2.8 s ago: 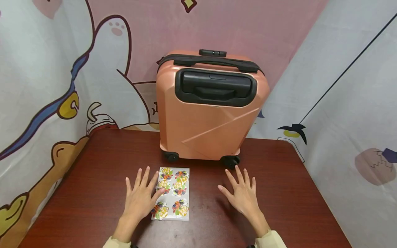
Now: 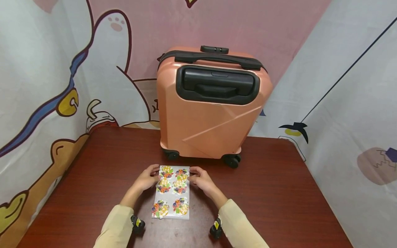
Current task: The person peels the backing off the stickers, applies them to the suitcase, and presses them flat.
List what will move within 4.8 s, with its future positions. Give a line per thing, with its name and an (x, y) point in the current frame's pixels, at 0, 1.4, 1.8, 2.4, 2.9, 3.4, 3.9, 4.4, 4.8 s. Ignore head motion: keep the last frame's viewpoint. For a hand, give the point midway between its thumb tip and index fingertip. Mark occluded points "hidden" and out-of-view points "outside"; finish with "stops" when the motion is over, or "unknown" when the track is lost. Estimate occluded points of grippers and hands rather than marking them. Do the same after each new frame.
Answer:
right hand: (193, 174) (195, 174) (195, 173) (197, 175) (196, 169) (182, 171) (181, 173) stops

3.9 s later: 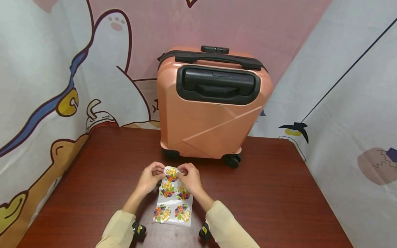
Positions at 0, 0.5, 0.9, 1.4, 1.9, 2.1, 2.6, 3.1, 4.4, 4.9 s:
colorful fruit sticker: (172, 175) (172, 176) (171, 176) (172, 178) (170, 178) (169, 179) (171, 176) (174, 174) (178, 146) (180, 122)
left hand: (169, 172) (170, 171) (169, 169) (170, 169) (169, 169) (168, 169) (166, 168) (165, 170) (174, 144) (176, 119)
right hand: (181, 173) (182, 174) (181, 174) (181, 175) (180, 177) (180, 178) (181, 177) (183, 176) (189, 147) (192, 123)

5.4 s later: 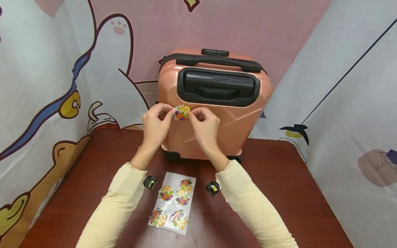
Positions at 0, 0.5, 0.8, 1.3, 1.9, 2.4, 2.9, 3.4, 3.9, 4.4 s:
right hand: (195, 112) (195, 111) (195, 111) (194, 116) (188, 110) (188, 106) (192, 109) (197, 111) (200, 109) (201, 116)

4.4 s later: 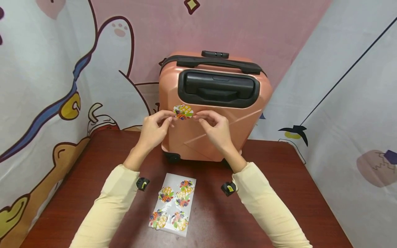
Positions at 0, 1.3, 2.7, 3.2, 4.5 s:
left hand: (178, 117) (169, 142) (166, 181) stops
right hand: (202, 117) (200, 157) (200, 185) (200, 184) (199, 181)

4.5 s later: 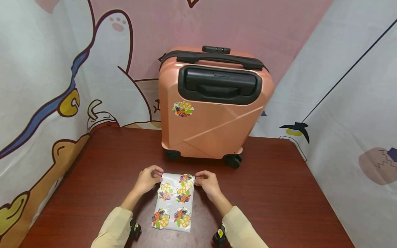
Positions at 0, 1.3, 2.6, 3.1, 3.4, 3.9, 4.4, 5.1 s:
right hand: (200, 178) (198, 178) (191, 178) (192, 178) (191, 178) (191, 178) (191, 180) (194, 180)

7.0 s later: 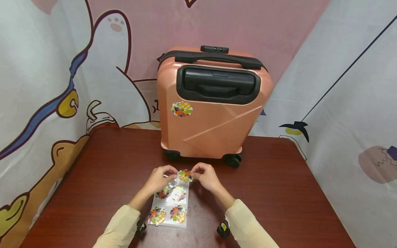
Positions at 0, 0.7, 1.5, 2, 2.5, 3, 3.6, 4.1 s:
colorful fruit sticker: (185, 176) (184, 167) (182, 144) (181, 134) (180, 127) (180, 125) stops
left hand: (181, 175) (182, 168) (179, 142) (178, 134) (177, 126) (176, 123) (175, 123) (175, 126)
right hand: (196, 175) (195, 169) (192, 143) (192, 134) (191, 128) stops

